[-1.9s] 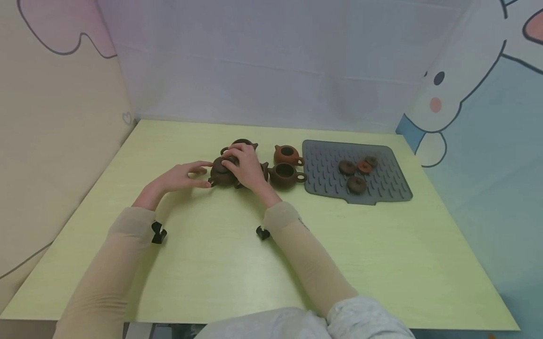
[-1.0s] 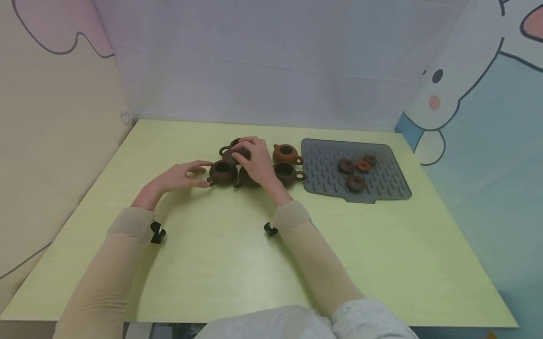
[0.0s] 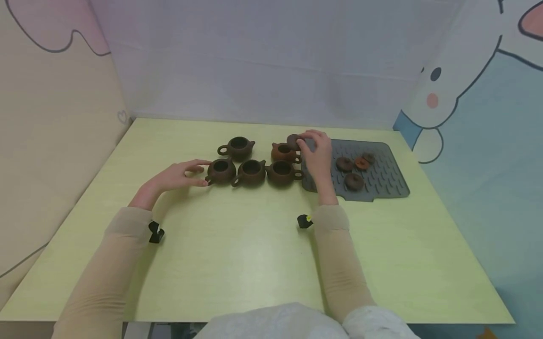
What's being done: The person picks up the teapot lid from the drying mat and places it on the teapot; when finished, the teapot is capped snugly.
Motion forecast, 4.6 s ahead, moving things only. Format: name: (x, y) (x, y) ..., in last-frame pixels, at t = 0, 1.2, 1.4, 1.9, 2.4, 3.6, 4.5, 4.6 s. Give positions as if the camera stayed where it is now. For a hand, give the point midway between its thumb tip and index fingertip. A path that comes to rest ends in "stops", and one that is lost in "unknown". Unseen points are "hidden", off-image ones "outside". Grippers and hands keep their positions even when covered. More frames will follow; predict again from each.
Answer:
dark brown teapot lid: (295, 142) (320, 174) stops
small dark brown teapot lid: (367, 157) (367, 157) (367, 157) (367, 157) (367, 157) (369, 149) (316, 128) (307, 127)
right hand: (298, 138) (324, 167) (332, 161) (358, 147) (371, 143) (371, 146) (317, 125) (308, 125)

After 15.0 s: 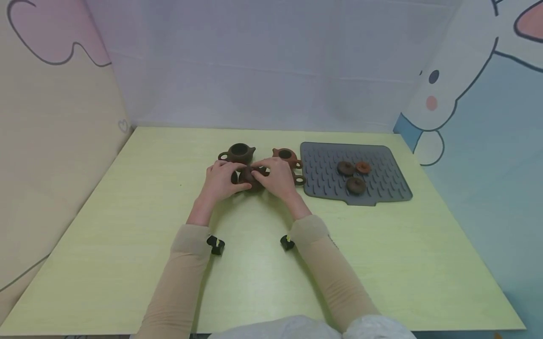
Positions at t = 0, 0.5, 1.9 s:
left hand: (246, 175) (248, 172) (274, 175)
right hand: (250, 168) (254, 164) (329, 161)

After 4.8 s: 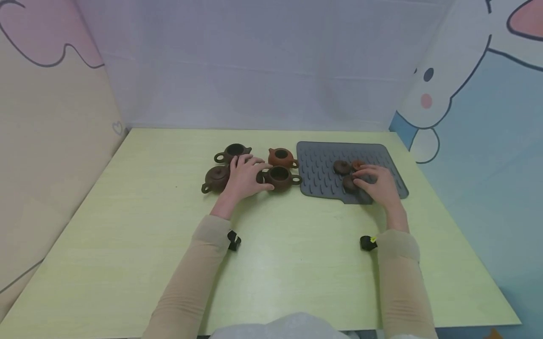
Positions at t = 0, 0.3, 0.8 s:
dark brown teapot lid: (350, 182) (347, 179) (334, 172)
right hand: (354, 178) (349, 175) (334, 168)

